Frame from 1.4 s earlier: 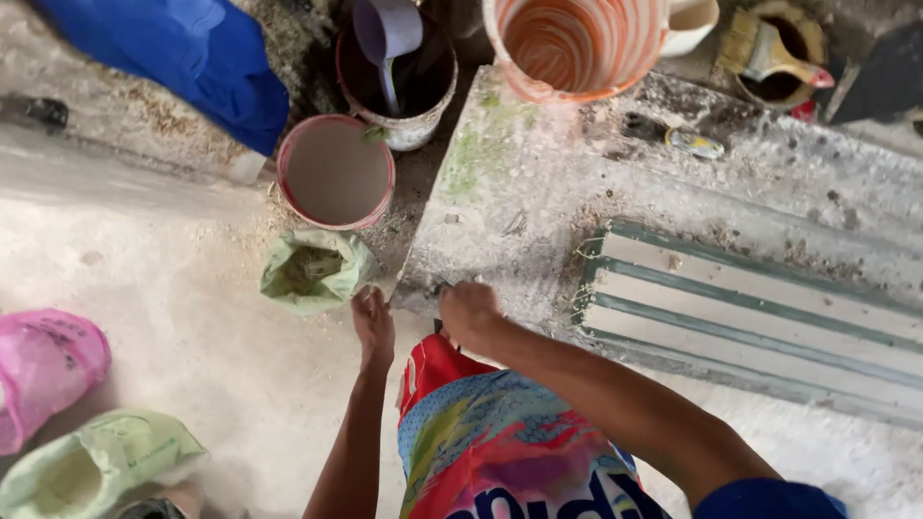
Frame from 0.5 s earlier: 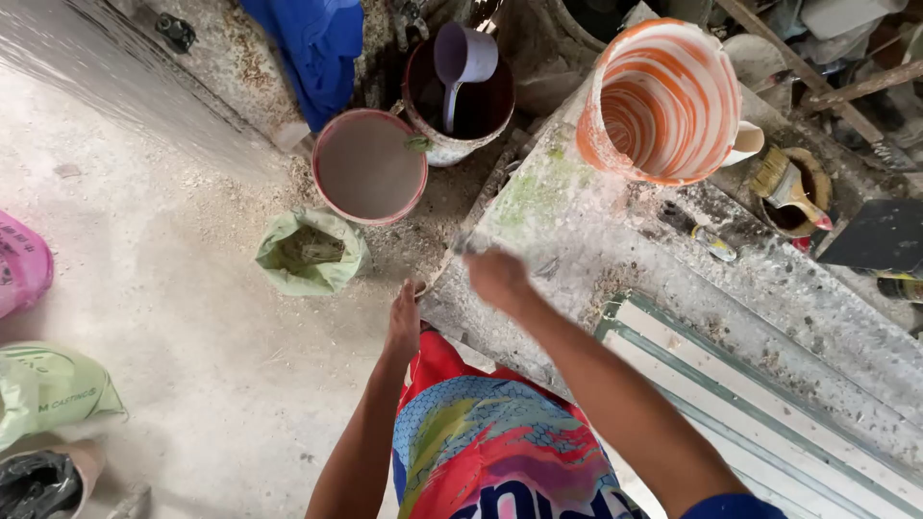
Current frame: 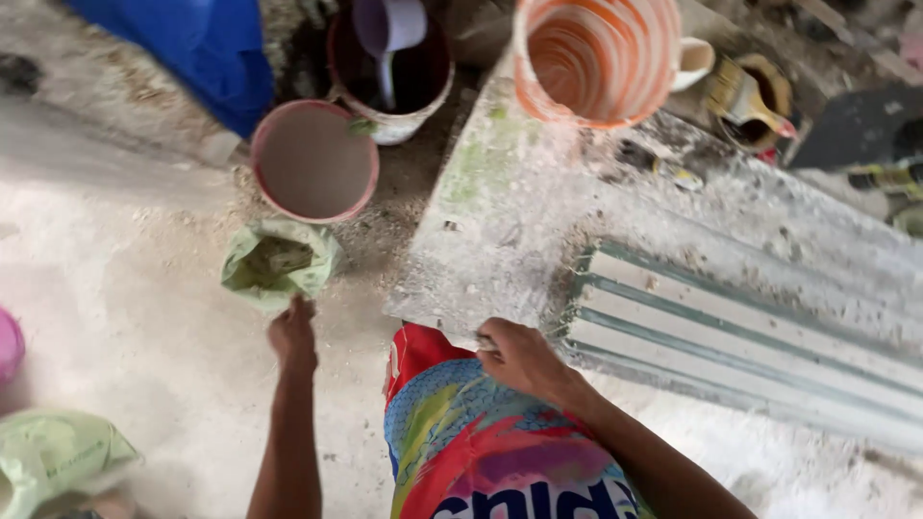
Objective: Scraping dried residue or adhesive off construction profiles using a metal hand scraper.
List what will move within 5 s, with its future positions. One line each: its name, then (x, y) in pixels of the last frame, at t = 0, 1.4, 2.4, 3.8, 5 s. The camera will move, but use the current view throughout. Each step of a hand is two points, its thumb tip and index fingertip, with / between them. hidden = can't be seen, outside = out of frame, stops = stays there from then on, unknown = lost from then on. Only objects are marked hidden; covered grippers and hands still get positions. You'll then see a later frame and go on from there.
metal hand scraper: (487, 343) (571, 344) (576, 337) (561, 340) (570, 338)
left hand: (298, 294)/(318, 309) (592, 301)/(571, 301) (548, 311)/(531, 320) (591, 309)/(578, 305) (598, 305)/(582, 307)
right hand: (477, 347)/(478, 336) (572, 369)/(577, 348) (559, 366)/(564, 350) (555, 366)/(556, 343) (566, 369)/(568, 340)

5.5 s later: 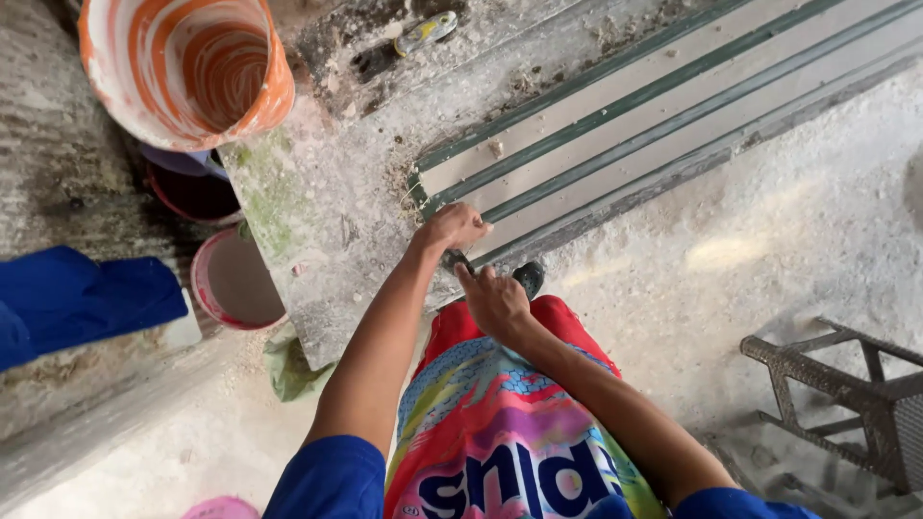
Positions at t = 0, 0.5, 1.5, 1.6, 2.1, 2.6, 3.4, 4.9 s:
metal hand scraper: (461, 267) (459, 254) (445, 242) (449, 257) (455, 288) (487, 285) (551, 253) (513, 257)
left hand: (479, 230)/(471, 238) (462, 204)/(444, 220) (457, 213)/(446, 224) (453, 214)/(440, 226) (422, 242)/(416, 253) (440, 246)/(424, 209) (435, 262)/(426, 258) (432, 231)/(434, 239)
right hand: (480, 292)/(460, 268) (476, 295)/(460, 261) (453, 277)/(441, 252) (458, 287)/(446, 261) (470, 316)/(457, 293) (493, 317)/(488, 290) (559, 268)/(551, 260) (525, 269)/(518, 271)

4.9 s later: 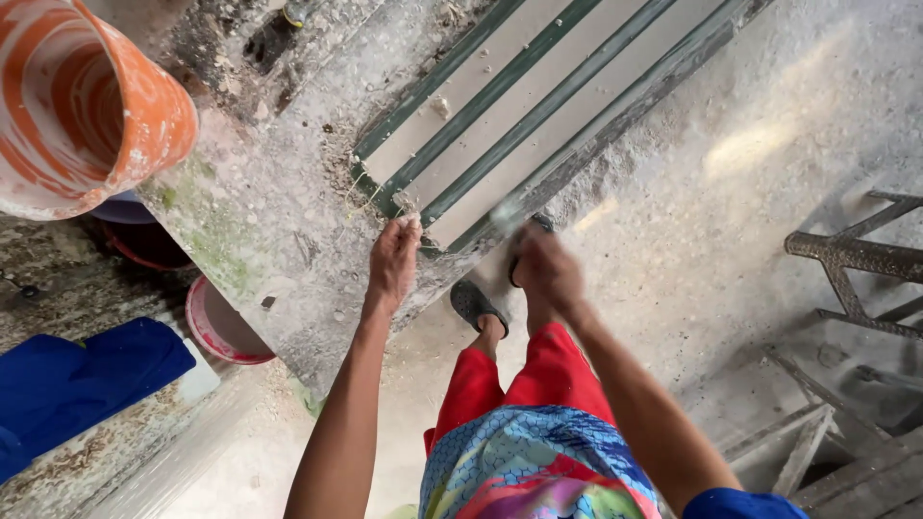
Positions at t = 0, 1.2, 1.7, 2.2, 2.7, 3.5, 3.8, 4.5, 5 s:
metal hand scraper: (515, 225) (517, 211) (504, 229) (548, 198) (592, 169) (693, 77) (594, 168) (534, 221) (512, 250)
left hand: (418, 221)/(424, 227) (439, 177)/(422, 176) (449, 156)/(413, 141) (455, 157)/(421, 144) (455, 160)/(420, 146) (452, 157)/(417, 143) (451, 157)/(417, 142) (450, 159)/(416, 144) (456, 167)/(420, 151)
right hand: (530, 236)/(523, 238) (543, 227)/(530, 205) (537, 221)/(532, 242) (576, 208)/(571, 193) (612, 184)/(605, 164) (691, 115)/(685, 96) (613, 183)/(603, 168) (529, 237)/(538, 217) (515, 261)/(517, 245)

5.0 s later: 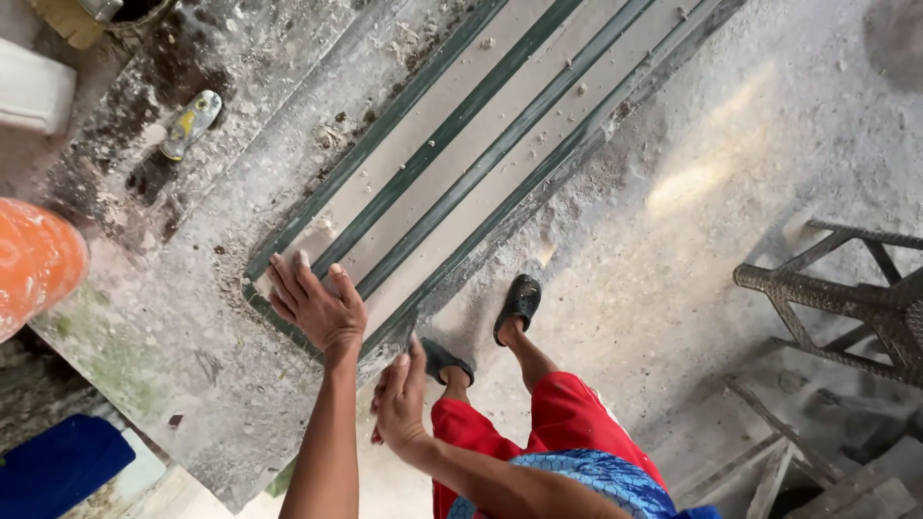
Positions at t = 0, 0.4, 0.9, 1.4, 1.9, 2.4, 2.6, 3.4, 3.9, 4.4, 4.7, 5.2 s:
metal hand scraper: (410, 339) (488, 285) (620, 145) (484, 256) (561, 217) (594, 163) (575, 191) (544, 223) (549, 215) (608, 163) (601, 181) (594, 169)
left hand: (335, 269)/(301, 254) (340, 270)/(301, 258) (339, 270)/(303, 260) (328, 266)/(295, 256) (360, 230)/(327, 218) (461, 167)/(422, 145) (458, 178)/(420, 154) (460, 178)/(423, 155) (462, 180)/(421, 156) (467, 191)/(426, 169) (470, 194)/(425, 171) (468, 172)/(426, 161)
right hand: (408, 354)/(419, 330) (489, 299)/(482, 283) (618, 151)/(604, 156) (467, 273)/(473, 255) (568, 249)/(565, 215) (599, 184)/(587, 163) (592, 200)/(576, 177) (570, 223)/(551, 201) (579, 216)/(560, 214) (633, 186)/(612, 164) (632, 188)/(621, 173) (618, 163)/(616, 165)

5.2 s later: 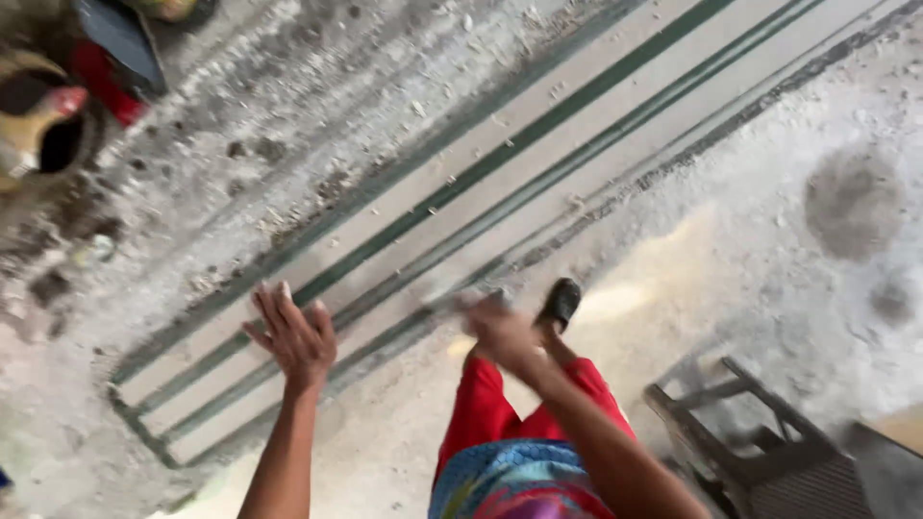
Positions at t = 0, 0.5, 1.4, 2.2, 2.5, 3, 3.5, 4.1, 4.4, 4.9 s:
metal hand scraper: (454, 301) (482, 276) (594, 189) (475, 281) (519, 246) (483, 265) (507, 244) (474, 274) (637, 165) (424, 293)
right hand: (474, 302)/(479, 299) (497, 286)/(490, 276) (586, 226)/(584, 207) (497, 294)/(484, 275) (526, 264)/(511, 248) (500, 282)/(490, 266) (526, 265)/(510, 247) (501, 280)/(483, 263) (630, 187)/(626, 179) (440, 323)/(423, 301)

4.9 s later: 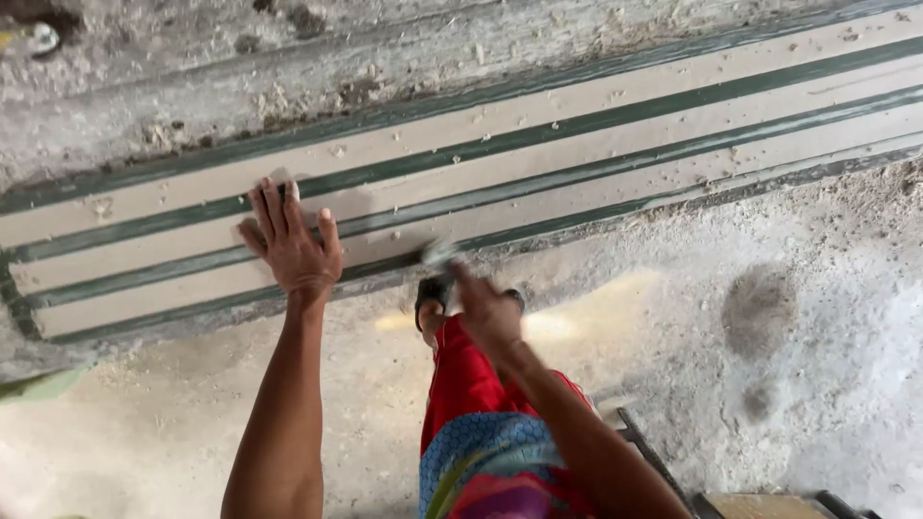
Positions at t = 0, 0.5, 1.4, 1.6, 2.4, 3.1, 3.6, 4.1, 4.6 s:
metal hand scraper: (450, 262) (545, 247) (431, 287) (464, 275) (676, 244) (784, 199) (811, 189) (786, 201) (808, 205)
left hand: (327, 210)/(292, 183) (331, 213)/(294, 187) (331, 209)/(293, 182) (332, 206)/(293, 179) (336, 201)/(301, 173) (554, 131)/(529, 90) (615, 134)/(592, 98) (603, 144)/(585, 106) (602, 150)/(582, 112)
right hand: (453, 297)/(447, 269) (532, 280)/(533, 261) (449, 277)/(438, 271) (486, 253)/(487, 251) (676, 245)/(666, 244) (738, 224)/(742, 205) (769, 205)/(772, 193) (763, 215)/(772, 201) (790, 218)/(784, 214)

